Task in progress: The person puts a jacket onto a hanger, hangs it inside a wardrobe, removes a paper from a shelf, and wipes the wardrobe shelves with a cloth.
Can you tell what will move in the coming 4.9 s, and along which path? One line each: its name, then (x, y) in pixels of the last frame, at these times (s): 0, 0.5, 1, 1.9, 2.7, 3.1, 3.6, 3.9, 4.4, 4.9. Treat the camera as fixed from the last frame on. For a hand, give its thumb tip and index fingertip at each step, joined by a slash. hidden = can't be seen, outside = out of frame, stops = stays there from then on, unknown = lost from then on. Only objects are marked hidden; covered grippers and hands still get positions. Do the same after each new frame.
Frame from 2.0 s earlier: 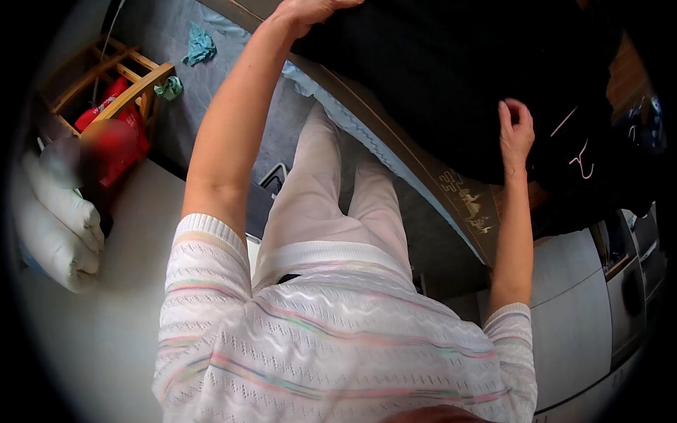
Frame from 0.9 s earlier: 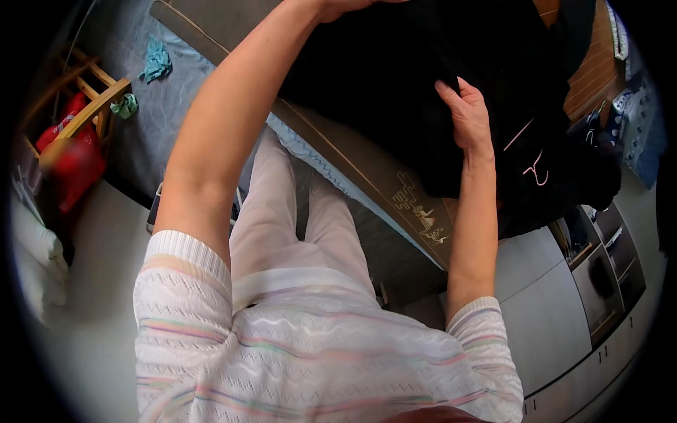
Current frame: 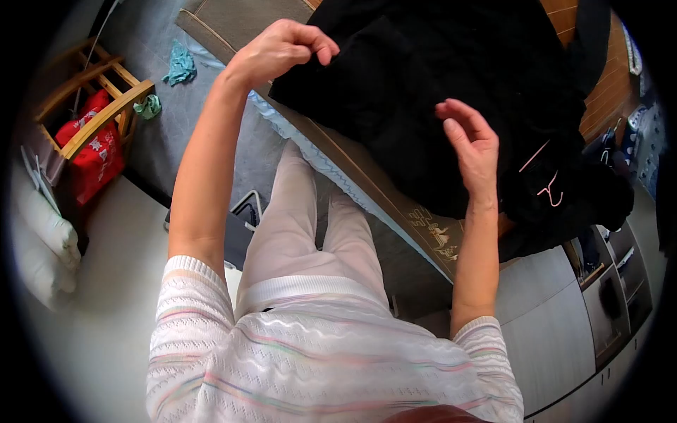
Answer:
black padded jacket: (428, 90) (428, 90) (489, 54) (489, 39) (474, 24) (477, 28) (471, 53) (518, 84) (520, 118) (513, 122)
left hand: (307, 57)/(327, 62) (340, 48)/(331, 51) outside outside (489, 57)/(500, 35) (491, 68)/(501, 45) outside outside outside outside
right hand: (447, 122)/(447, 102) (459, 91)/(461, 96) outside (501, 4)/outside (495, 3)/outside (494, 3)/outside (505, 6)/outside (464, 40)/(476, 23) (529, 159)/(544, 153) (520, 180)/(522, 176)

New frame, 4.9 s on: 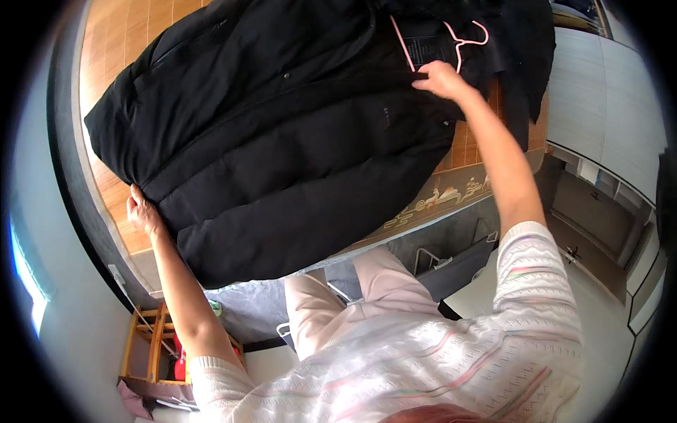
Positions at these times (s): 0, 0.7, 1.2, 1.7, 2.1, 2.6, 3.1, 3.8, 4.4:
black padded jacket: (296, 111) (301, 115) (297, 102) (299, 102) (298, 101) (298, 103) (298, 107) (322, 166) (325, 201)
pink clothes hanger: (442, 44) (442, 44) (442, 44) (442, 44) (442, 44) (442, 44) (439, 49) (467, 154) (449, 184)
left hand: (132, 183)/(143, 194) (133, 184)/(144, 194) (132, 186)/(145, 195) (131, 186)/(142, 193) (132, 186)/(144, 193) (132, 186)/(142, 191) (132, 187)/(143, 194) (128, 190)/(125, 198) (419, 155)/(417, 149)
right hand: (415, 85)/(415, 77) (447, 90)/(448, 84) (449, 24)/(457, 11) (426, 3)/outside outside outside (449, 38)/(459, 36) (478, 157)/(483, 160) (431, 114)/(436, 103)

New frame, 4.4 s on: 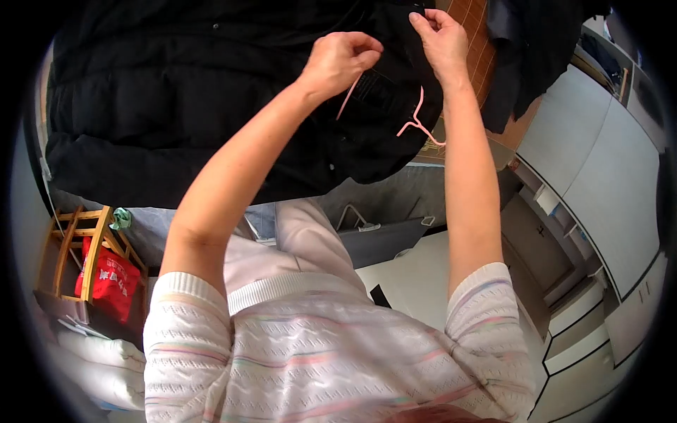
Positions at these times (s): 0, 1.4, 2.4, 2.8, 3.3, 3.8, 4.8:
black padded jacket: (233, 79) (252, 73) (263, 38) (269, 38) (267, 46) (266, 63) (259, 68)
pink clothes hanger: (400, 114) (400, 114) (400, 114) (400, 114) (400, 114) (400, 114) (418, 116)
left hand: (376, 52)/(376, 48) (407, 32)/(404, 35) (345, 53)/(360, 45) (345, 51)/(357, 47) (378, 33)/(373, 8) (412, 3)/(395, 6) (335, 37)/(336, 28)
right hand: (411, 17)/(421, 13) (423, 36)/(417, 34) (424, 87)/(426, 81) (437, 86)/(443, 66) (440, 56)/(431, 59) (426, 97)/(425, 92) (465, 137)/(458, 133)

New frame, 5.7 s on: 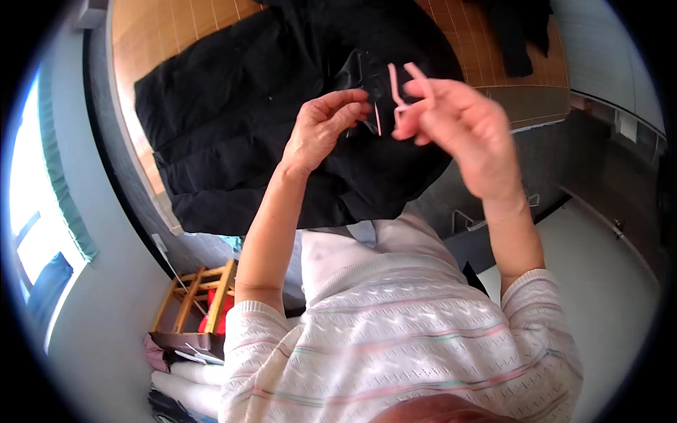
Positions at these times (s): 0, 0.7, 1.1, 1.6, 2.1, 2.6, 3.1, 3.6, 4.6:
black padded jacket: (301, 111) (180, 210) (182, 192) (155, 216) (159, 204) (196, 189) (221, 125) (242, 109) (248, 106)
pink clothes hanger: (396, 104) (148, 276) (148, 288) (137, 306) (228, 291) (351, 239) (483, 97) (422, 55) (422, 55)
left hand: (359, 104)/(367, 96) (135, 272)/(144, 248) (150, 288)/(145, 277) (137, 306)/(127, 290) (188, 320)/(183, 311) (303, 331)/(299, 313) (491, 150)/(477, 118) (309, 86)/(312, 73) (194, 131)/(200, 124)
right hand: (436, 108)/(409, 88) (326, 92)/(323, 95) (241, 121)/(249, 138) (205, 125)/(205, 137) (178, 7)/(200, 29) outside outside outside outside

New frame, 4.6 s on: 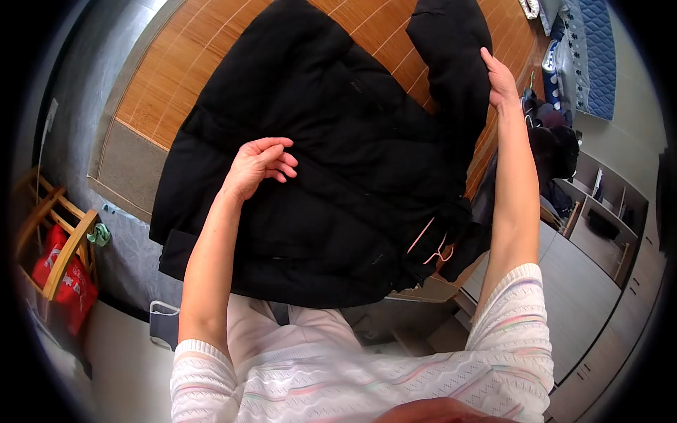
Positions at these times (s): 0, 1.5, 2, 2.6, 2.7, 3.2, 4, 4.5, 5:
black padded jacket: (323, 169) (312, 207) (303, 208) (303, 211) (307, 207) (327, 204) (300, 211) (298, 220) (297, 223)
left hand: (281, 143)/(291, 144) (337, 154)/(336, 149) (327, 145)/(321, 138) (322, 151)/(319, 161) (302, 160)/(303, 161) (280, 196)/(262, 198) (269, 249)/(266, 234) (266, 242)/(267, 228) (264, 239)/(268, 222)
right hand: (482, 48)/(466, 50) (428, 179)/(416, 173) (411, 176)/(402, 178) (415, 175)/(402, 174) (408, 196)/(399, 186) (418, 196)/(411, 195) (422, 173)/(425, 164) (328, 211)/(329, 200) (320, 209)/(323, 206)

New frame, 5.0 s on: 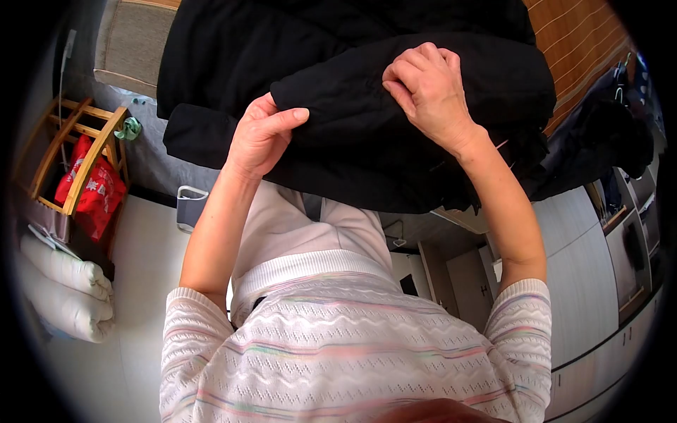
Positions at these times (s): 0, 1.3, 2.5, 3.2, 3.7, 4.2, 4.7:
black padded jacket: (354, 95) (360, 98) (360, 99) (367, 90) (409, 80) (404, 71) (399, 71)
left hand: (303, 111)/(312, 89) (401, 106)/(393, 94) (397, 97)/(386, 100) (383, 135)/(384, 100) (313, 5)/outside (301, 43)/(292, 5) (279, 26)/outside
right hand: (391, 84)/(396, 80) (413, 118)/(411, 99) (417, 117)/(416, 97) (416, 118)/(416, 96) (552, 77)/(556, 66) (433, 96)/(453, 60) (559, 90)/(573, 86)

